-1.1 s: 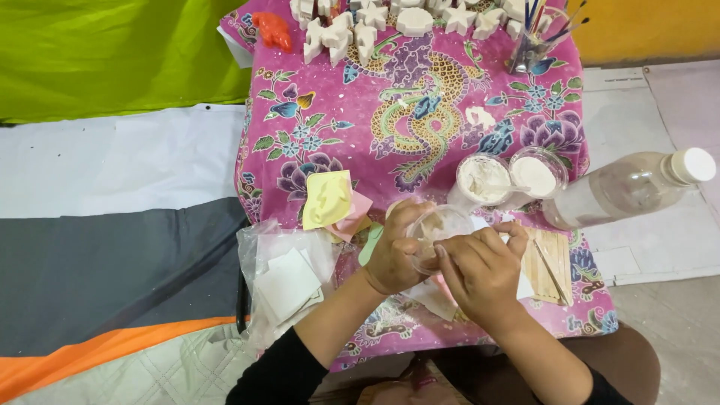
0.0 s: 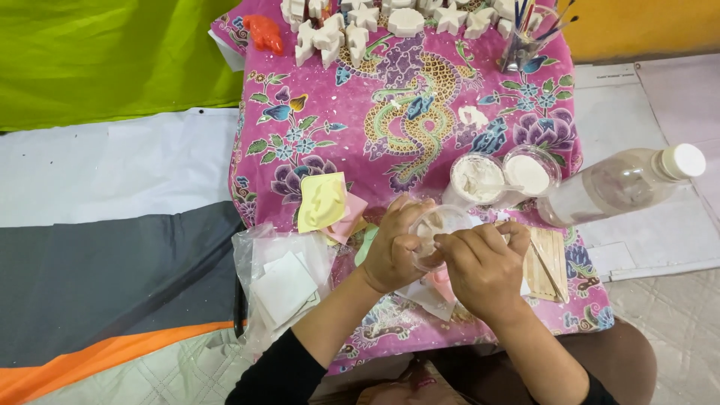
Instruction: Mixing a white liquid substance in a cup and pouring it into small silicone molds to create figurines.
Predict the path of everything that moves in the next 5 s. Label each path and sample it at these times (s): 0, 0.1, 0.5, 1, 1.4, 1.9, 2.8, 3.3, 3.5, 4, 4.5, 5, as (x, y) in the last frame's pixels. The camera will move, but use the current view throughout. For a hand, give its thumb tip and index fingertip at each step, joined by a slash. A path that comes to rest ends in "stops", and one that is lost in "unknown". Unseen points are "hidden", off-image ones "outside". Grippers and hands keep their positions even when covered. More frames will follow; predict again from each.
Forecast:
clear plastic mixing cup: (439, 236) (439, 236) (439, 238) (440, 240) (434, 243) (451, 242) (426, 223) (381, 214) (387, 217) (405, 227) (439, 249) (443, 242)
white plastic spoon: (432, 231) (432, 231) (438, 235) hidden hidden hidden (484, 234) (492, 270) (479, 274) (501, 262) (485, 256) (468, 251)
left hand: (450, 236)/(419, 245) (451, 242)/(417, 245) (462, 254)/(419, 246) (470, 264)/(427, 241) (453, 285)/(417, 247) (483, 262)/(453, 251) (458, 254)/(404, 198) (416, 242)/(354, 188) (421, 247)/(360, 189) (439, 265)/(386, 199) (460, 277)/(435, 235) (469, 268)/(438, 222)
right hand: (443, 232)/(442, 240) (441, 234)/(441, 243) (449, 235)/(440, 242) (444, 240)/(445, 253) (451, 249)/(451, 261) (479, 244)/(467, 244) (559, 245)/(549, 244) (540, 284)/(531, 281) (503, 293)/(503, 293) (567, 276)/(560, 275) (457, 266)/(456, 264) (510, 250)/(502, 251)

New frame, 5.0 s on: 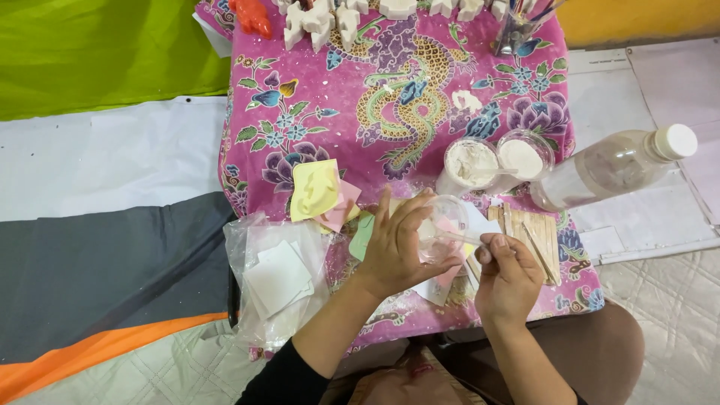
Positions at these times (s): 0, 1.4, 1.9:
clear plastic mixing cup: (436, 230) (392, 212) (422, 236)
white plastic spoon: (461, 239) (472, 259) (466, 244)
left hand: (462, 255)/(430, 210) (425, 244)/(375, 188) (445, 268)/(412, 213)
right hand: (503, 237)/(495, 238) (509, 271)/(504, 269) (524, 263)/(517, 263)

